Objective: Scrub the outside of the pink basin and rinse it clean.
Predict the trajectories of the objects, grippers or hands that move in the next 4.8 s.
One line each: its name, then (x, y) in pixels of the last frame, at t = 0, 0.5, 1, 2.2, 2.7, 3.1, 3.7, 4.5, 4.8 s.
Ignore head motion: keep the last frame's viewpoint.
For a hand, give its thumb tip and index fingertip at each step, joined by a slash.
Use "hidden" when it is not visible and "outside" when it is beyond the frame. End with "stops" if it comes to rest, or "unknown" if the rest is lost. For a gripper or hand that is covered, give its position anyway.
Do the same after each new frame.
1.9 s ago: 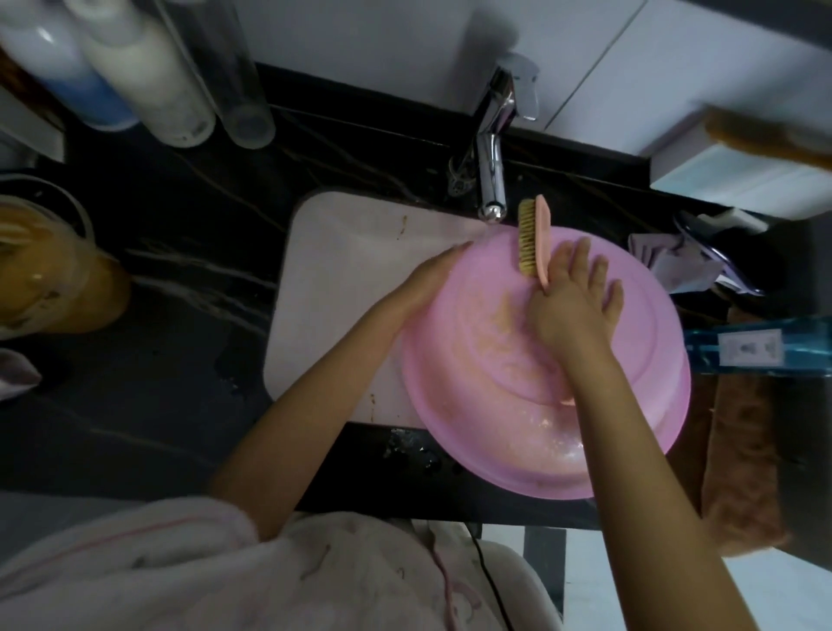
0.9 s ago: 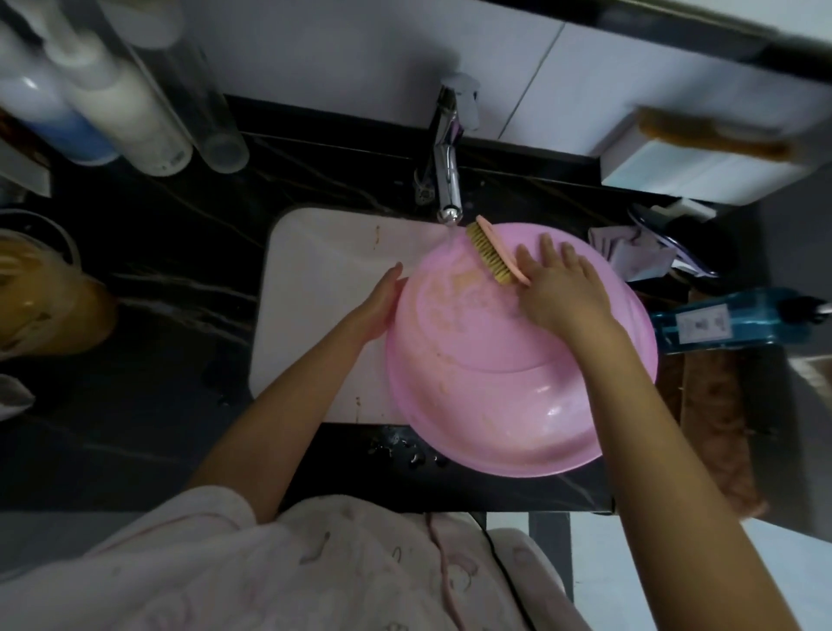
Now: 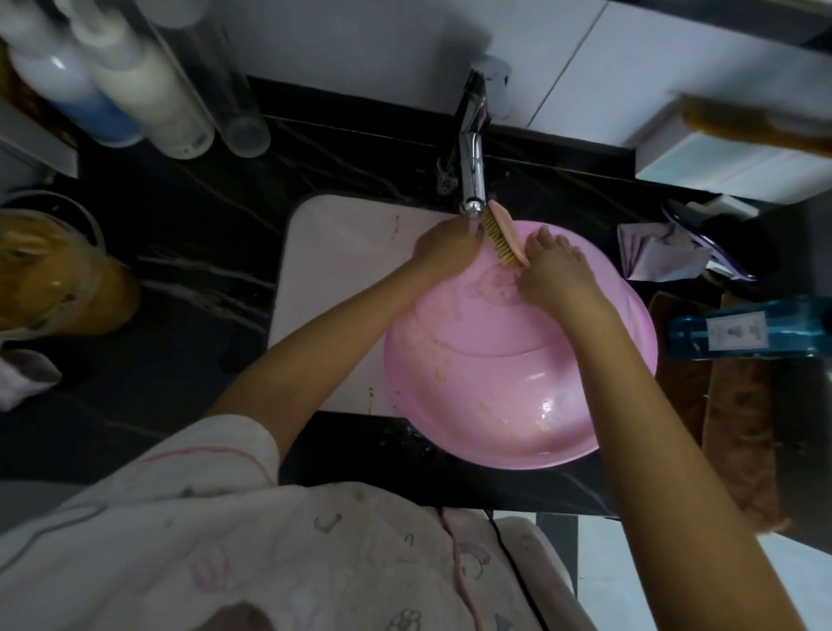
pink plastic basin: (519, 345) (518, 346) (515, 348) (534, 353) (531, 356) (531, 356) (529, 357) (536, 361) (541, 365)
pink scrub brush: (506, 241) (506, 241) (508, 243) (531, 261) (512, 253) (514, 248) (515, 247) (519, 246) (543, 260)
left hand: (473, 224)/(467, 233) (445, 235)/(443, 247) (441, 245)/(434, 247) (451, 248)/(462, 264) (481, 234)/(474, 239) (490, 225)/(486, 235) (475, 225)/(491, 240) (410, 316)/(417, 317) (418, 287)/(446, 299)
right hand: (525, 271)/(537, 226) (524, 272)/(537, 227) (525, 272)/(538, 228) (554, 295)/(559, 238) (535, 284)/(541, 234) (537, 283)/(544, 231) (535, 280)/(545, 231) (543, 288)/(555, 233) (569, 304)/(584, 247)

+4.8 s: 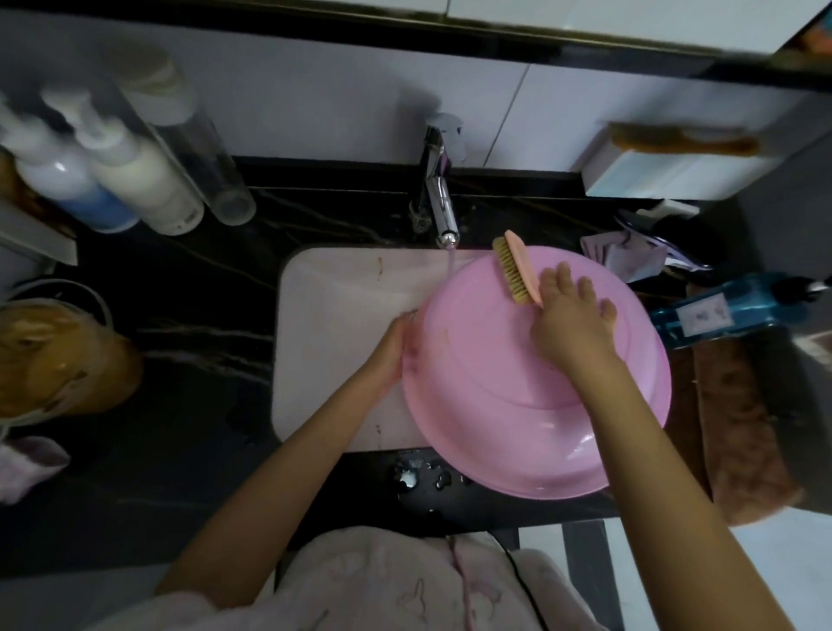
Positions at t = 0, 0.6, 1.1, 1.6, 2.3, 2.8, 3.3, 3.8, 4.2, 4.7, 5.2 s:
pink plastic basin: (536, 372) (528, 366) (525, 368) (524, 359) (521, 361) (530, 363) (525, 363) (525, 361) (523, 363) (518, 365) (514, 362)
pink scrub brush: (519, 276) (492, 271) (492, 266) (494, 260) (497, 260) (503, 272) (501, 269) (481, 265) (480, 265) (484, 264) (486, 261)
left hand: (409, 319)/(437, 326) (448, 273)/(455, 267) (458, 257)/(456, 273) (439, 274)/(456, 275) (410, 353)/(422, 357) (439, 281)/(455, 292) (436, 291)/(448, 299) (427, 302)/(433, 307) (454, 255)/(461, 257) (461, 249)/(469, 261) (404, 346)/(404, 325)
right hand: (550, 312)/(553, 259) (523, 298)/(518, 248) (520, 292)/(520, 245) (520, 287)/(521, 239) (524, 292)/(528, 245) (525, 310)/(530, 251) (525, 311)/(534, 250) (506, 294)/(516, 246) (504, 294)/(512, 246) (508, 296)/(515, 249) (514, 299)/(518, 248)

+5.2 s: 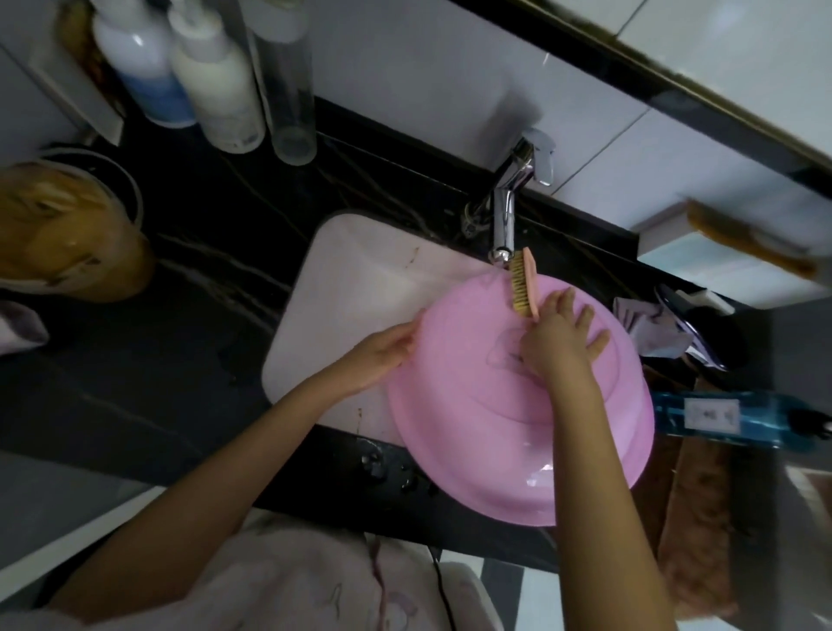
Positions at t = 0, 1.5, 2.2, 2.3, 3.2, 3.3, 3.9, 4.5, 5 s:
pink plastic basin: (519, 397) (539, 418) (543, 418) (543, 417) (417, 367) (407, 365) (401, 349) stops
pink scrub brush: (525, 290) (537, 305) (541, 306) (544, 305) (538, 313) (528, 319) (448, 252) (479, 338) (465, 311)
left hand: (417, 344)/(422, 323) (488, 295)/(498, 288) (516, 288)/(524, 301) (490, 306)/(498, 313) (317, 279)/(324, 295) (304, 283)/(318, 297) (307, 298)/(303, 305) (326, 301)/(306, 308) (325, 302)/(307, 306)
right hand: (540, 336)/(560, 288) (556, 345)/(573, 292) (558, 349)/(576, 293) (563, 348)/(578, 292) (560, 341)/(550, 301) (554, 345)/(543, 308) (461, 281)/(456, 246) (491, 352)/(482, 325) (479, 328)/(466, 303)

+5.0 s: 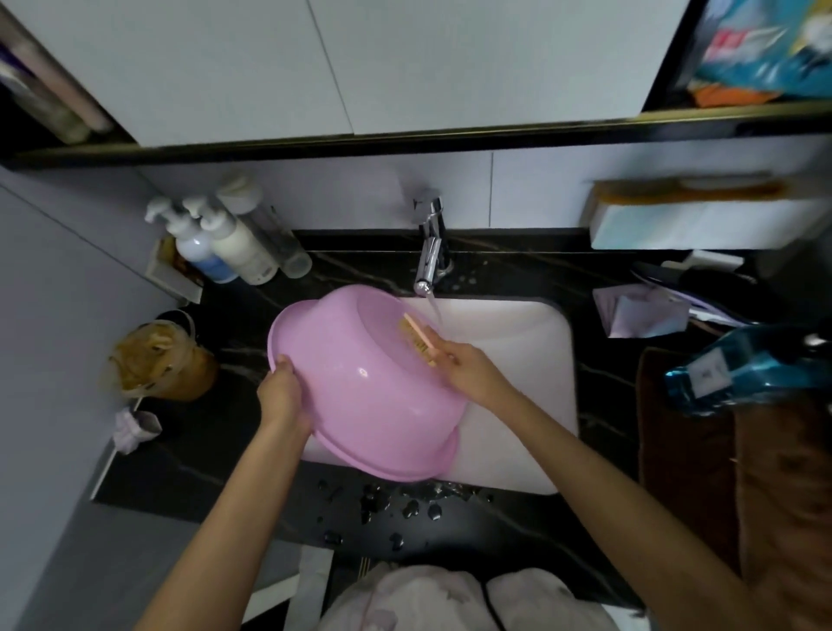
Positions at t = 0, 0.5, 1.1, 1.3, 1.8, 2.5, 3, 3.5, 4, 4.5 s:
pink plastic basin: (368, 383) (372, 383) (347, 386) (343, 383) (364, 384) (450, 368) (424, 345) (372, 368) (325, 401) (292, 381)
pink scrub brush: (422, 340) (454, 342) (509, 368) (498, 362) (494, 362) (593, 358) (587, 334) (480, 257) (420, 244) (487, 272)
left hand: (288, 355)/(291, 365) (288, 356)/(294, 361) (256, 403)/(268, 401) (254, 411)/(264, 406) (267, 407)/(278, 403) (350, 396)/(363, 385) (308, 337)/(330, 331) (272, 373)/(249, 377) (247, 376)/(257, 355) (258, 361)/(249, 308)
right hand: (435, 350)/(427, 333) (455, 349)/(448, 341) (495, 379)/(496, 384) (481, 376)/(480, 376) (480, 383)/(476, 376) (568, 370)/(567, 374) (546, 361)/(563, 335) (494, 277)/(483, 247) (450, 252)/(415, 205) (499, 288)/(503, 227)

